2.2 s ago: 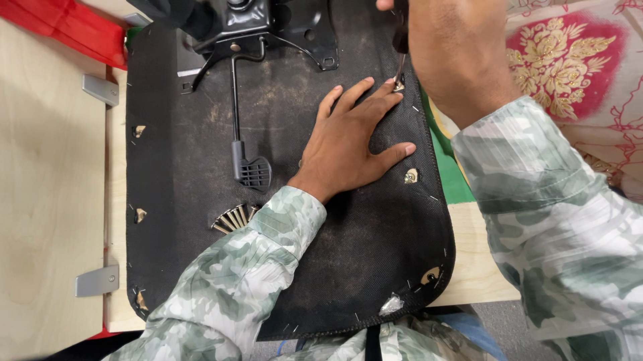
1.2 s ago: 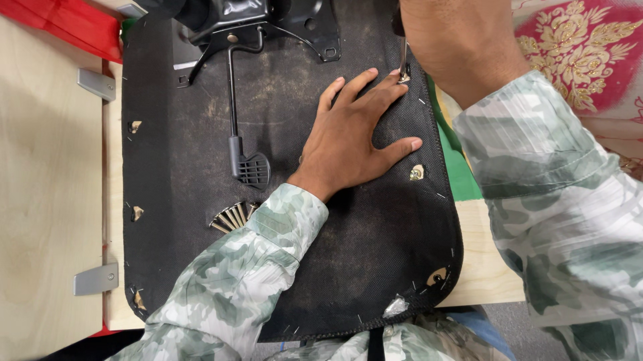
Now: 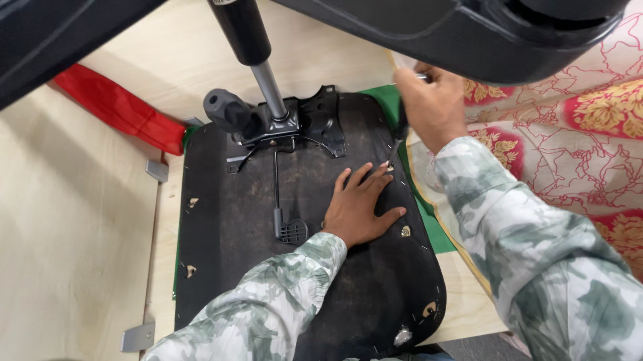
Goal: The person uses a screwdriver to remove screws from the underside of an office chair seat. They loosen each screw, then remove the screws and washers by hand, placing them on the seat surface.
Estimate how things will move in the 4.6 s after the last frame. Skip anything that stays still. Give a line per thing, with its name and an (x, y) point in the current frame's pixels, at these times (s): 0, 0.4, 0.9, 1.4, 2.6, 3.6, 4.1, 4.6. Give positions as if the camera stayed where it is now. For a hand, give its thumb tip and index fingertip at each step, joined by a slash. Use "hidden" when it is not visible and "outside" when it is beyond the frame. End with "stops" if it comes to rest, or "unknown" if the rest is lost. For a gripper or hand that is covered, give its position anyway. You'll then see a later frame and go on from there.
right hand: (405, 72)/(405, 83) (431, 59)/(424, 83) (384, 92)/(387, 104) (411, 56)/(406, 91) (407, 65)/(396, 86) (403, 65)/(400, 76) (383, 81)/(391, 100) (376, 56)/(373, 72)

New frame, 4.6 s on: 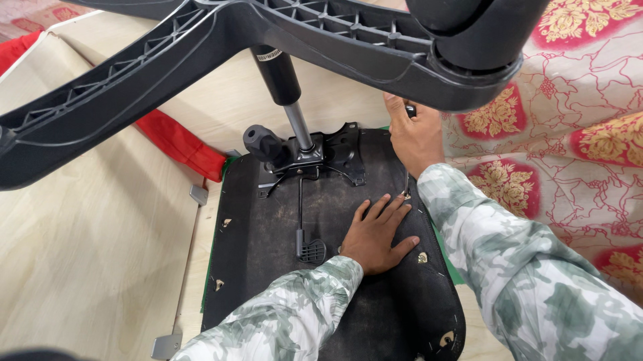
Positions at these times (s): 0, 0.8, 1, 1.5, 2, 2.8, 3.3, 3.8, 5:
black-handled screwdriver: (408, 160) (411, 160) (412, 162) (402, 160) (413, 160) (407, 161) (396, 168) (400, 159) (394, 161)
left hand: (416, 241)/(405, 205) (412, 242)/(402, 206) (413, 241)/(403, 205) (414, 241)/(403, 205) (414, 242)/(403, 205) (416, 254)/(401, 205) (410, 253)/(395, 207) stops
right hand: (386, 95)/(384, 107) (407, 113)/(405, 121) (405, 98)/(405, 121) (399, 113)/(395, 128) (407, 97)/(405, 123) (404, 117)/(403, 125) (398, 98)/(402, 104) (403, 109)/(406, 122) (392, 115)/(405, 130)

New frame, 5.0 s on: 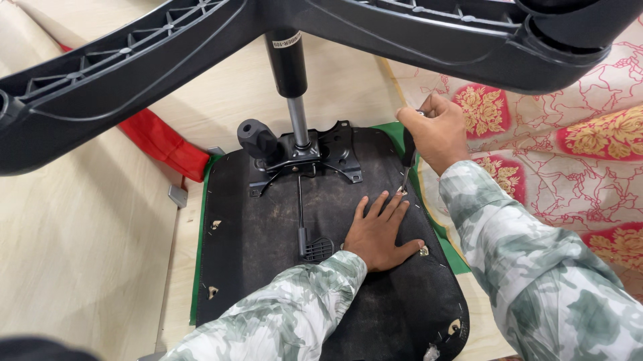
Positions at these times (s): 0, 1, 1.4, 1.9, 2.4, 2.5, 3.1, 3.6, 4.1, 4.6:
black-handled screwdriver: (408, 156) (415, 156) (416, 155) (412, 153) (420, 159) (419, 159) (415, 152) (432, 152) (433, 148) (422, 155)
left hand: (421, 244)/(402, 201) (421, 244)/(402, 201) (421, 244)/(403, 201) (422, 243)/(404, 200) (424, 246)/(406, 201) (427, 246)/(407, 201) (434, 243)/(410, 201) (435, 241)/(412, 200) (438, 246)/(416, 199) (437, 257)/(418, 201)
right hand: (406, 111)/(418, 126) (423, 110)/(421, 120) (419, 104)/(414, 117) (418, 103)/(412, 120) (422, 102)/(416, 123) (418, 98)/(413, 125) (407, 111)/(404, 125) (434, 95)/(424, 115) (446, 93)/(424, 109) (417, 110)/(418, 126)

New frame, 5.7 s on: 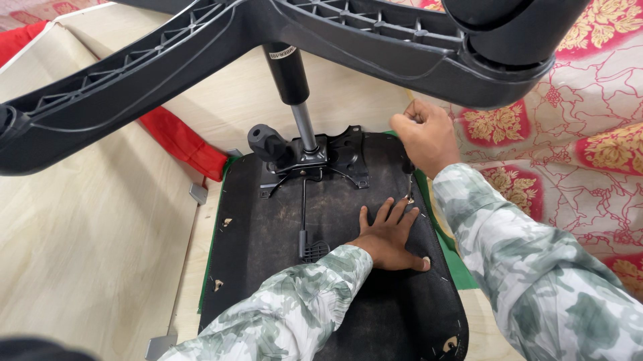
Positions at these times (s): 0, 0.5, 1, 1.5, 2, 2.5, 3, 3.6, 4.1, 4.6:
black-handled screwdriver: (408, 164) (419, 162) (416, 164) (413, 161) (397, 162) (404, 163) (392, 162) (410, 162) (413, 163) (425, 161)
right hand: (400, 120)/(405, 131) (422, 95)/(413, 112) (415, 118)/(413, 130) (412, 97)/(408, 125) (389, 119)/(386, 133) (398, 107)/(399, 130) (391, 110)/(386, 123) (412, 102)/(408, 119) (419, 119)/(413, 132) (428, 108)/(419, 125)

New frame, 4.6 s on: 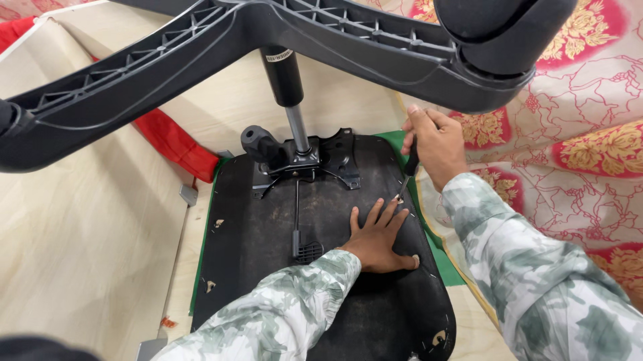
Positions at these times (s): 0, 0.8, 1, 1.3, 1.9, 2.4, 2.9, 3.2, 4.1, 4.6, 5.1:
black-handled screwdriver: (412, 164) (403, 167) (408, 165) (408, 163) (403, 168) (406, 163) (405, 165) (402, 169) (392, 167) (400, 165) (396, 163)
right hand: (415, 114)/(406, 130) (395, 122)/(397, 136) (406, 111)/(400, 124) (416, 106)/(408, 116) (398, 122)/(401, 132) (403, 105)/(399, 116) (400, 126)/(406, 140) (397, 121)/(391, 135) (384, 126)/(384, 140) (398, 102)/(392, 129) (384, 121)/(383, 131)

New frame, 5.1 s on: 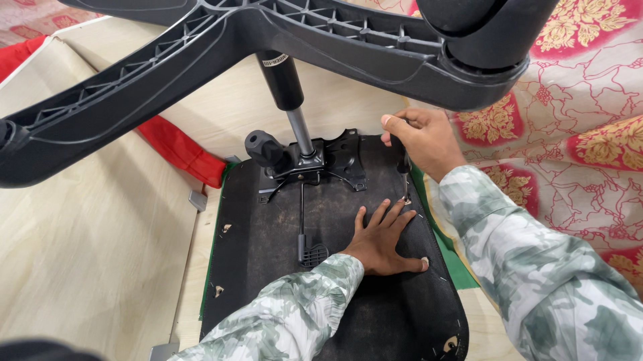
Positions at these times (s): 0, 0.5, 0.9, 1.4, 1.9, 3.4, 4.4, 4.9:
black-handled screwdriver: (403, 163) (417, 165) (404, 164) (405, 168) (417, 165) (403, 163) (410, 169) (415, 164)
right hand: (389, 122)/(388, 132) (409, 114)/(406, 129) (402, 115)/(390, 129) (392, 127)/(403, 139) (426, 107)/(418, 126) (400, 117)/(396, 132) (421, 114)/(413, 123) (425, 112)/(415, 126)

